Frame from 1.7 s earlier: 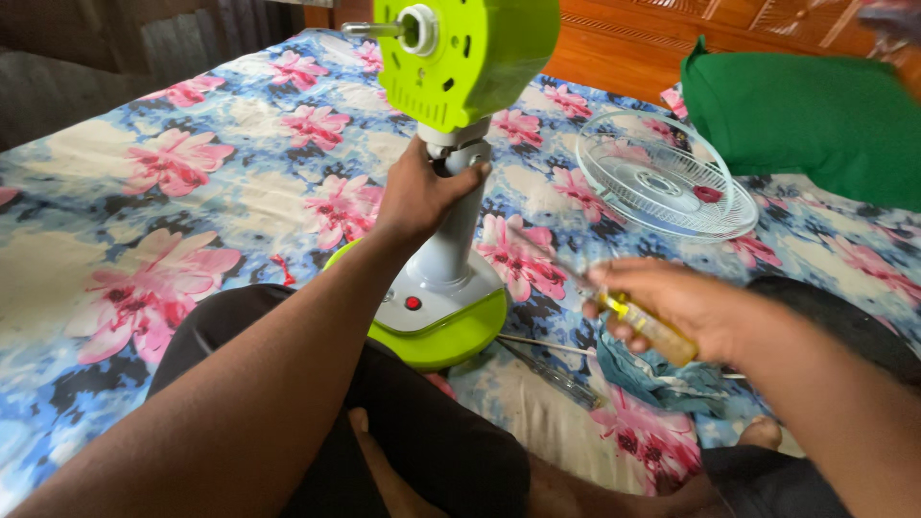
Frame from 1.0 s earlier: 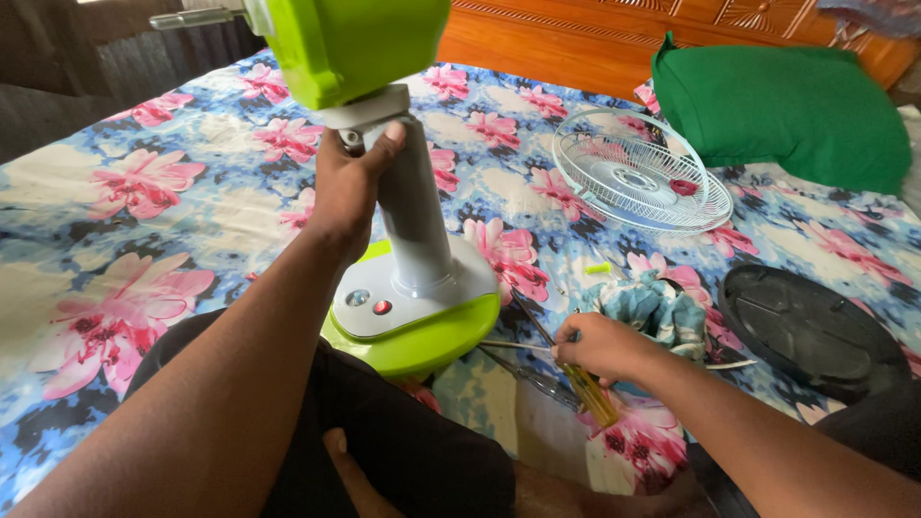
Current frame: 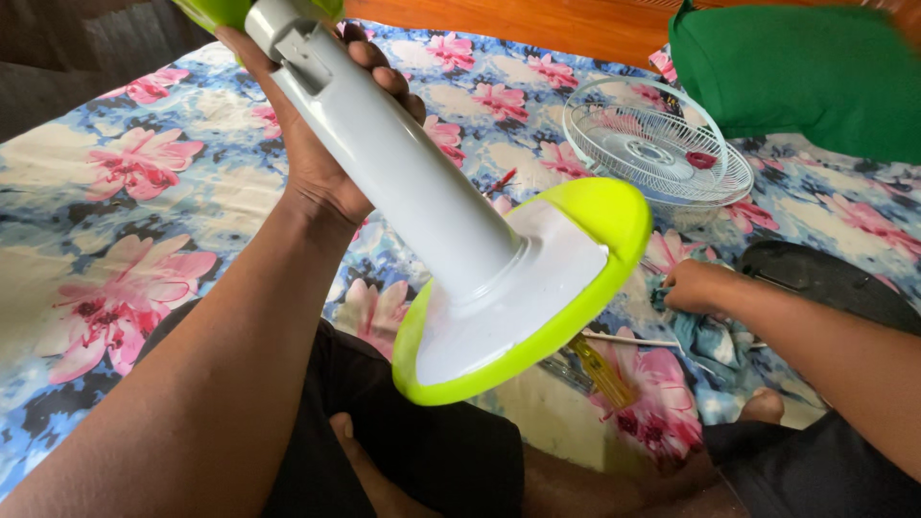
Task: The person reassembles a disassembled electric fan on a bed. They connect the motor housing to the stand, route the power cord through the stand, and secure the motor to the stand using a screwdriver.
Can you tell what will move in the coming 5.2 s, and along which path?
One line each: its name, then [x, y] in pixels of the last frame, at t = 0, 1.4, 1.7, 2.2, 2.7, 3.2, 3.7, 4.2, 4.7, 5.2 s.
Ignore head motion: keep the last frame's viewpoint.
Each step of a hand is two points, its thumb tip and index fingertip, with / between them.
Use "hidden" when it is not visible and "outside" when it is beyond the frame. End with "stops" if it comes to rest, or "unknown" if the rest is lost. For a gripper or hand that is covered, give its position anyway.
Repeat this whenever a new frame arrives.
green and grey table fan body: [386, 151] [391, 144] [408, 154] [422, 172] [432, 176] [430, 180] stops
yellow-handled screwdriver: [578, 347] [574, 344] [604, 259] [540, 224] [552, 218] [550, 221] [556, 214] [551, 218] [541, 220] [549, 215]
blue and white cloth: [705, 331] [650, 357] stops
left hand: [212, 39]/[344, 50] [356, 43]/[363, 47] [386, 69]/[390, 66] [423, 134]/[419, 97] [439, 147]/[418, 110] [438, 146]/[396, 95] [440, 147]/[393, 97] [434, 150]/[394, 109] stops
right hand: [675, 304]/[666, 290] [573, 356]/[586, 347] [602, 263]/[602, 277] [556, 256]/[552, 218] [572, 257]/[565, 206] [566, 258]/[562, 208] [590, 205]/[561, 219] [568, 230]/[567, 223] [558, 228]/[549, 213] [546, 225]/[532, 217]

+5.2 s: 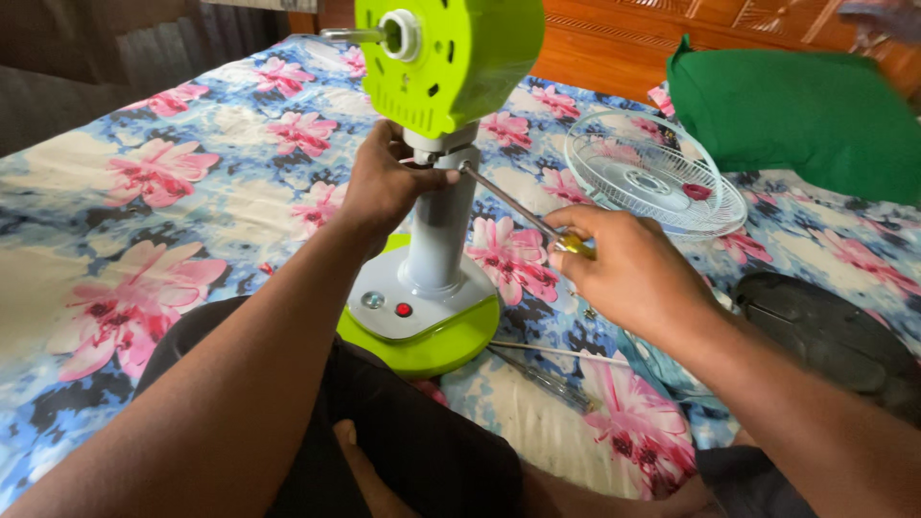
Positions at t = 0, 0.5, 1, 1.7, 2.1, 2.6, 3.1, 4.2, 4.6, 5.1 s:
yellow-handled screwdriver: [560, 240] [556, 242] [555, 236] [543, 249] [543, 245] [554, 240] [562, 235] [554, 236] [555, 232] [549, 237]
left hand: [455, 179]/[424, 136] [456, 180]/[428, 136] [470, 173]/[437, 132] [466, 164]/[434, 135] [463, 165]/[433, 137] [455, 154]/[419, 131] [452, 156]/[426, 134] [448, 159]/[421, 138] stops
right hand: [559, 249]/[545, 241] [544, 263]/[549, 242] [564, 197]/[547, 236] [542, 258]/[544, 255] [541, 236]/[550, 247] [561, 260]/[558, 234] [597, 207]/[569, 244] [581, 231]/[556, 240] [579, 222]/[553, 234] [564, 219]/[546, 234]

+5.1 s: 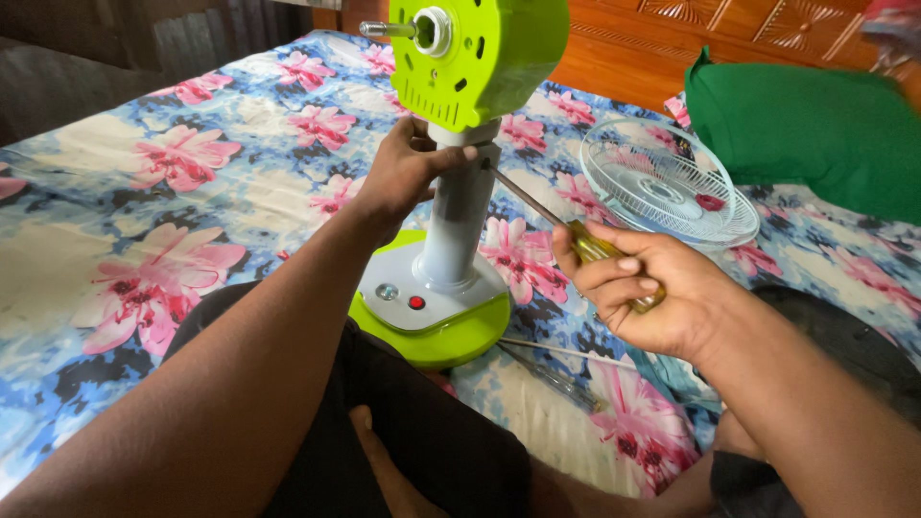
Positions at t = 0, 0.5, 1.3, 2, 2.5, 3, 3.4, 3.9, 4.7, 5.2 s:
yellow-handled screwdriver: [573, 233] [572, 248] [579, 243] [579, 245] [574, 245] [575, 249] [564, 239] [563, 251] [568, 245] [563, 237]
left hand: [470, 152]/[445, 130] [474, 176]/[453, 116] [479, 175]/[456, 124] [479, 178]/[475, 157] [480, 179]/[478, 151] [477, 177]/[473, 156] [477, 181]/[473, 160] [477, 181]/[474, 155] [476, 180]/[469, 158] [473, 179]/[467, 158]
right hand: [589, 216]/[569, 230] [597, 228]/[577, 254] [590, 215]/[577, 235] [574, 259]/[574, 249] [573, 249]/[568, 237] [562, 252]/[549, 233] [582, 213]/[544, 240] [569, 215]/[551, 254] [564, 216]/[563, 240] [559, 221]/[533, 235]

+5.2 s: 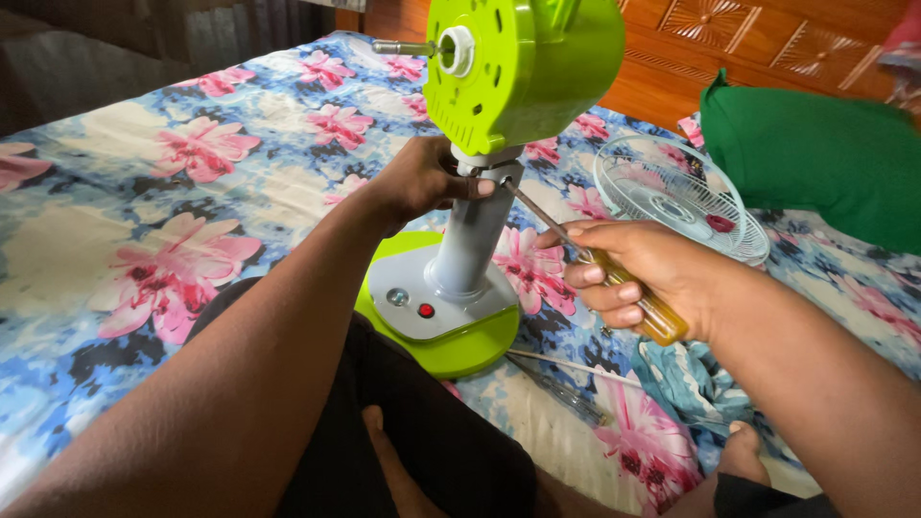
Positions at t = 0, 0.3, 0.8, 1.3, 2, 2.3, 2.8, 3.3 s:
yellow-handled screwdriver: [587, 256] [580, 259] [587, 256] [636, 364] [632, 391] stops
left hand: [491, 191]/[485, 169] [492, 191]/[485, 170] [492, 194]/[491, 171] [497, 209]/[477, 141] [516, 206]/[487, 158] [516, 209]/[486, 152] [517, 211]/[488, 153] [518, 207]/[485, 160]
right hand: [575, 238]/[548, 250] [570, 239]/[542, 255] [555, 230]/[553, 251] [607, 362]/[612, 367] [537, 77]/outside [558, 86]/[559, 8] [563, 85]/[553, 13] [499, 105]/[527, 40]

